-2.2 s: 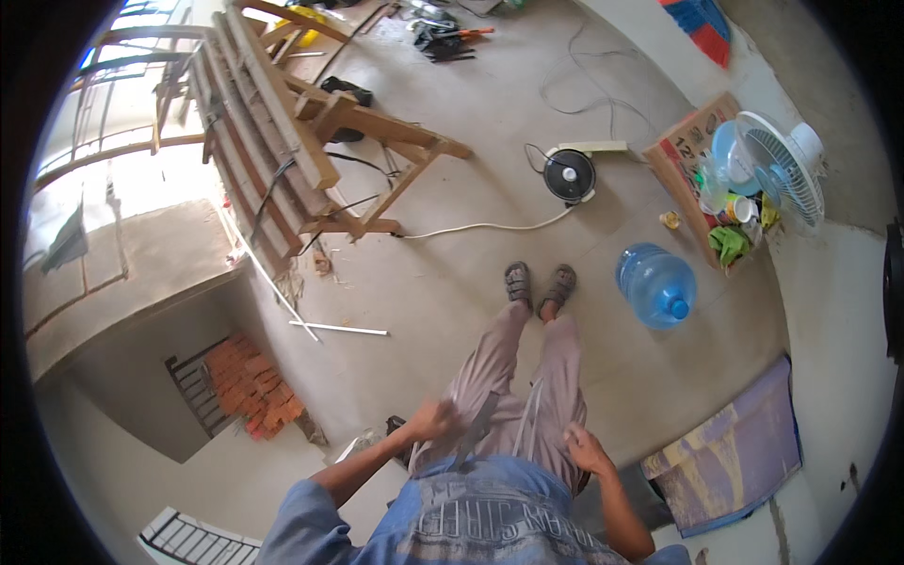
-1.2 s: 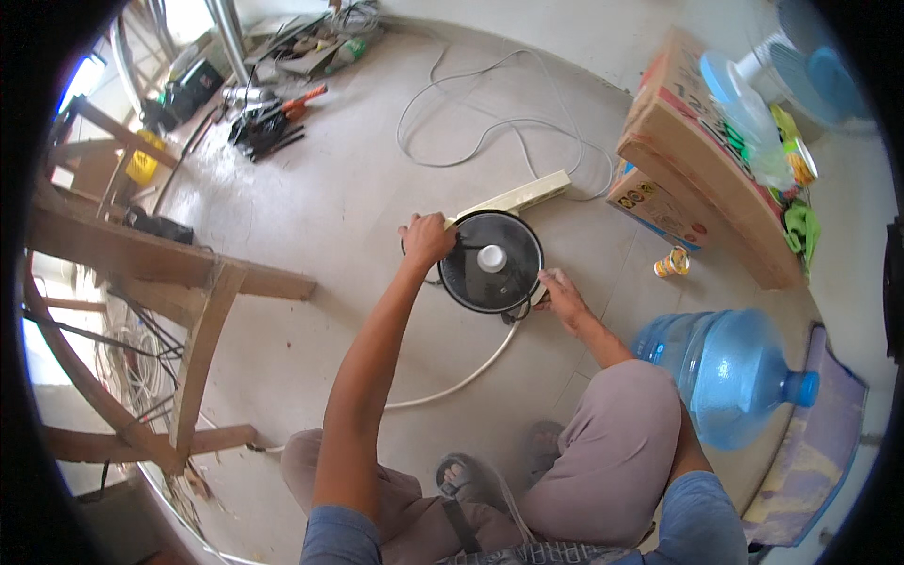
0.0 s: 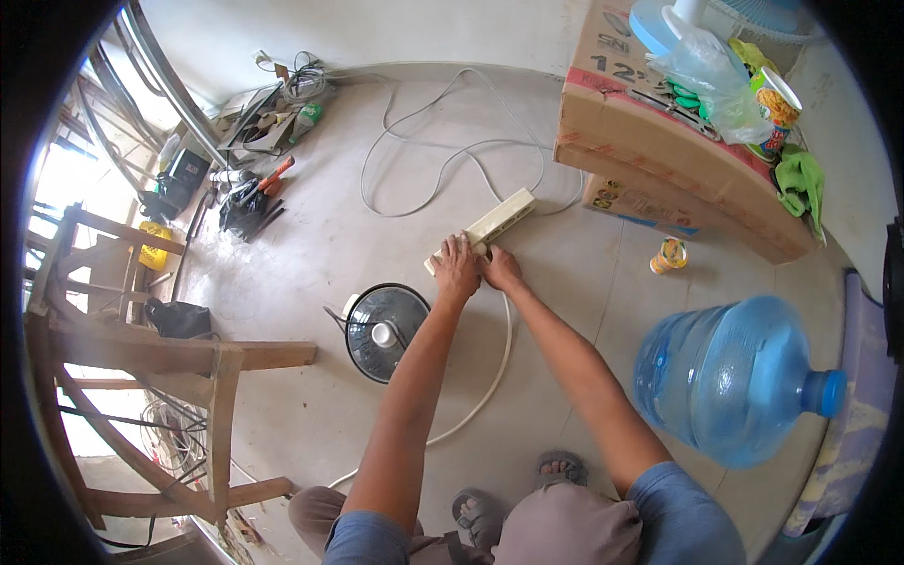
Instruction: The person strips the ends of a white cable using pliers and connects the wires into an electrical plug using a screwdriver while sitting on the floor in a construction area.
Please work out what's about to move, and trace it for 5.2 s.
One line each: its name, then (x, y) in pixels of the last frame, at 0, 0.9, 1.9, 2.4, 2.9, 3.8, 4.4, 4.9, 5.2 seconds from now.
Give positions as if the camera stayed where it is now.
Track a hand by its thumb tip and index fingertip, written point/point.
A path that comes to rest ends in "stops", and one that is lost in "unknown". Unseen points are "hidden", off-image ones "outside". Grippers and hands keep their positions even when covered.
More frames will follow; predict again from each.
white cable with plug and taped splice: (480, 403) (514, 411) outside outside (380, 552) outside hidden hidden hidden
left hand: (475, 264)/(461, 230) (457, 253)/(450, 224) outside unknown
right hand: (475, 255)/(488, 254) (493, 276)/(508, 277) (125, 456)/(152, 499) (321, 545)/(309, 522) (330, 495)/(333, 498) outside unknown

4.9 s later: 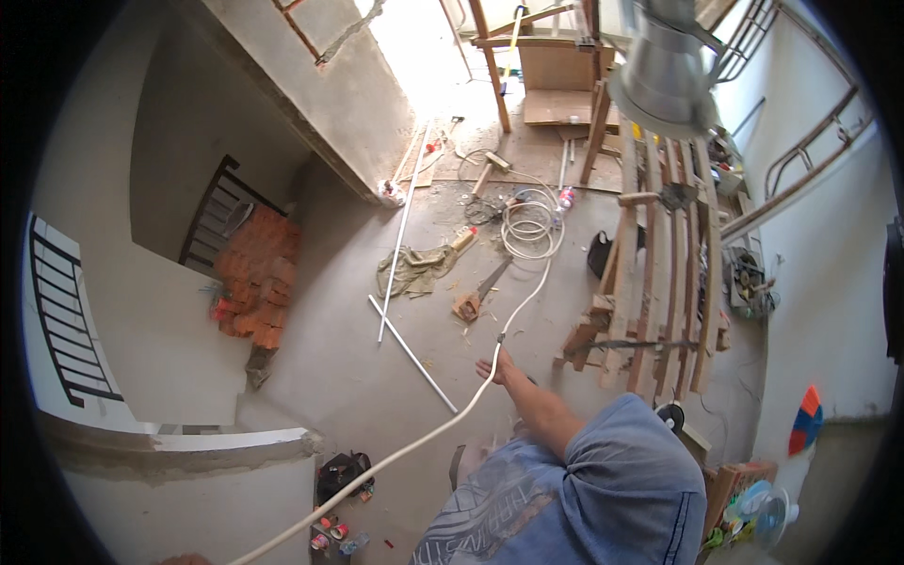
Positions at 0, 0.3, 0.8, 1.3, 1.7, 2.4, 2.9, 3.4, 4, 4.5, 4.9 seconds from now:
white cable with plug and taped splice: (500, 339) (485, 302) (495, 284) (395, 235) (370, 154) (368, 50) (381, 9) outside outside (473, 1) (484, 23)
right hand: (499, 342)/(490, 353) (502, 311)/(494, 314) (518, 303)/(520, 302) (392, 232)/(392, 235) (376, 172)/(382, 174) (474, 139)/(478, 155) (404, 58)/(411, 61) (431, 42)/(436, 47) (472, 61)/(476, 70) (470, 65)/(468, 79) (499, 49)/(500, 57)

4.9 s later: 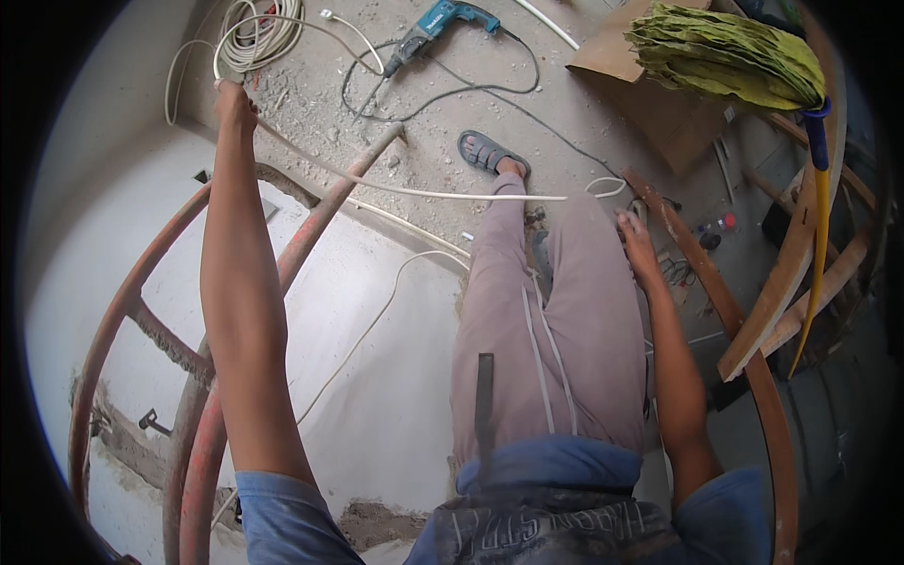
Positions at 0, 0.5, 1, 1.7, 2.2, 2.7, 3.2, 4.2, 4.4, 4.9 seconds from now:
white cable with plug and taped splice: (254, 116) (270, 74) (269, 89) (287, 58) (268, 61) (291, 32) (286, 99) (321, 29) (312, 30) (315, 23)
left hand: (225, 81)/(243, 83) (254, 72)/(280, 64) (234, 83)/(263, 77) (268, 52)/(287, 52) (259, 57)/(275, 59) (282, 31)/(307, 28) (273, 124)/(282, 101) (320, 32)/(325, 26) (316, 30)/(316, 27) (323, 23)/(320, 21)
right hand: (620, 217)/(616, 211) (593, 145)/(584, 158) (523, 72)/(525, 83) outside outside (212, 23)/(233, 18) unknown

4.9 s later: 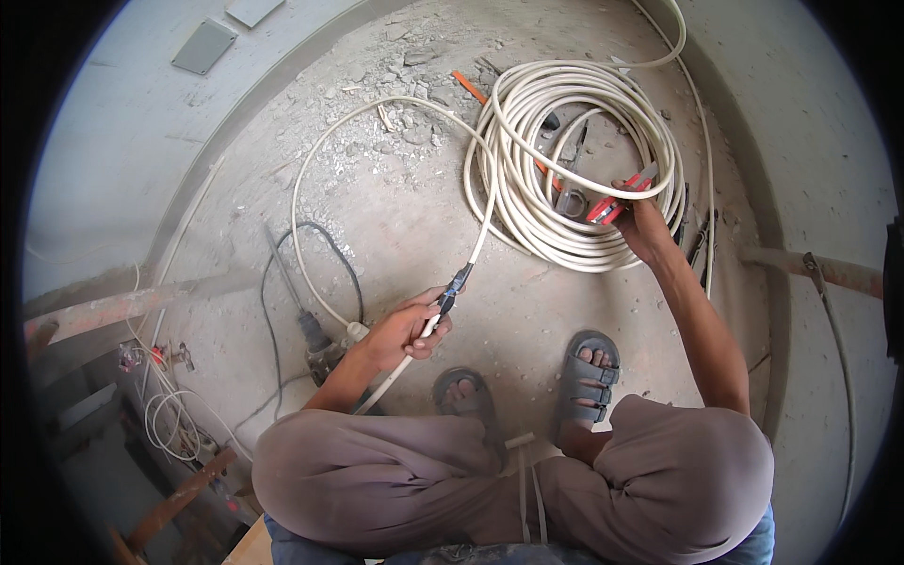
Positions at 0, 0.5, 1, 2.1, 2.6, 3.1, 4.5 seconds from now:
white cable with plug and taped splice: (455, 288) (468, 305) (469, 322) (481, 338) (476, 321) (478, 316) (453, 314)
red utility knife: (621, 196) (562, 293) (522, 317) (560, 279) (521, 347) (521, 342) (565, 373)
left hand: (434, 310)/(457, 294) (446, 333)/(469, 323) (448, 348)/(470, 336) (457, 364)/(475, 350) (444, 351)/(447, 355) (445, 352)/(447, 353) (446, 302)/(440, 326)
right hand: (623, 180)/(612, 183) (560, 301)/(552, 288) (522, 330)/(506, 297) (545, 288)/(536, 255) (513, 356)/(529, 328) (514, 348)/(523, 316) (485, 316)/(480, 306)

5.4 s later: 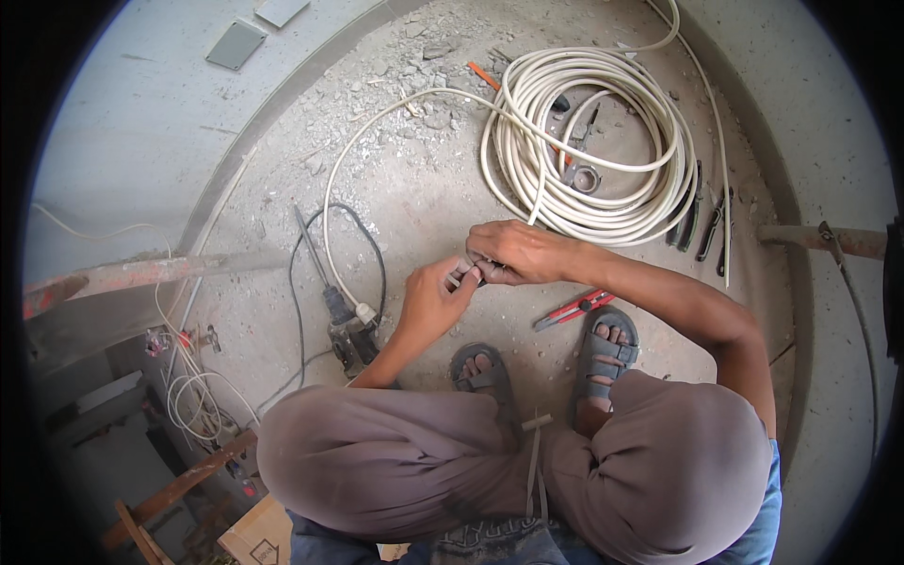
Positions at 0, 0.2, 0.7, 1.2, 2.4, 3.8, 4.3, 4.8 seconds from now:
white cable with plug and taped splice: (473, 271) (477, 263) (483, 271) (411, 233) (489, 283) (495, 295) (497, 302) (509, 308)
small piece of black tape: (480, 267) (520, 245) (510, 286) (562, 279) stops
larger piece of black tape: hidden hidden hidden hidden (492, 278) (496, 290) (500, 299) (510, 306)
left hand: (475, 274)/(468, 281) (459, 272)/(463, 284) (472, 282)/(477, 288) (399, 237)/(420, 243) (470, 296)/(474, 308) (486, 308)/(482, 320) (493, 290)/(496, 301) (505, 310)/(513, 315)
right hand: (487, 270)/(487, 258) (501, 254)/(506, 251) (485, 291)/(483, 291) (532, 328)/(535, 324) (521, 284)/(512, 273) (498, 287)/(500, 284) (495, 265)/(496, 264) (516, 314)/(505, 306)

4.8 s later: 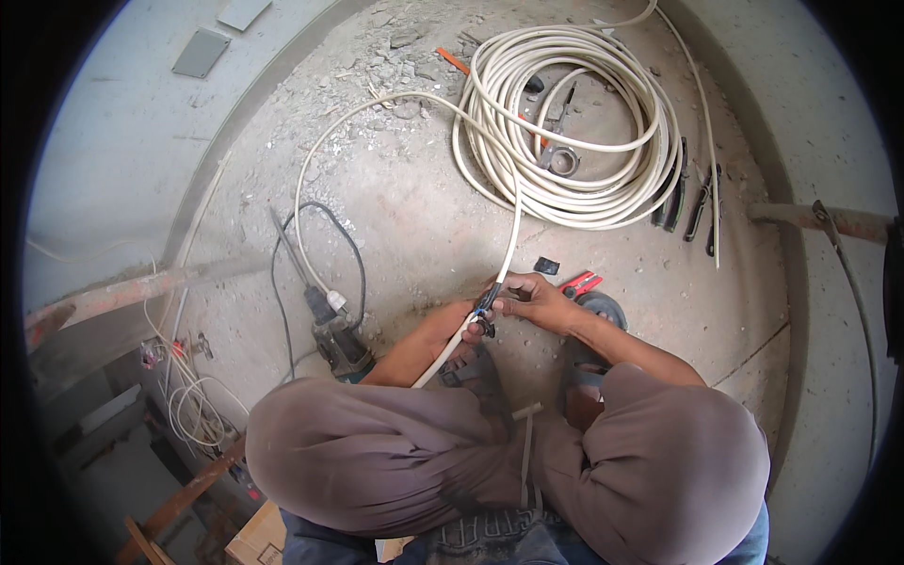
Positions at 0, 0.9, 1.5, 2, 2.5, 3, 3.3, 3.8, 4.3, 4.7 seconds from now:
white cable with plug and taped splice: (487, 299) (495, 306) (479, 296) (486, 284) (416, 267) (465, 288) (458, 282) (456, 277) (447, 265) (467, 271)
larger piece of black tape: (489, 297) (501, 313) (488, 317) (523, 311) (655, 250) hidden hidden hidden hidden hidden
left hand: (484, 301)/(493, 306) (481, 308)/(485, 311) (468, 273)/(472, 283) (472, 263)/(475, 273) (402, 255)/(408, 266) (446, 280)/(452, 291) (439, 275)/(443, 286) (438, 271)/(448, 279) (428, 258)/(442, 267) (456, 261)/(462, 265)
right hand: (495, 306)/(482, 298) (508, 318)/(512, 318) (500, 316)/(499, 321) (532, 306)/(533, 313) (669, 226)/(674, 259) (504, 310)/(504, 299) (489, 299)/(492, 300) (471, 297)/(477, 297) (497, 324)/(487, 324) (473, 298)/(463, 299)

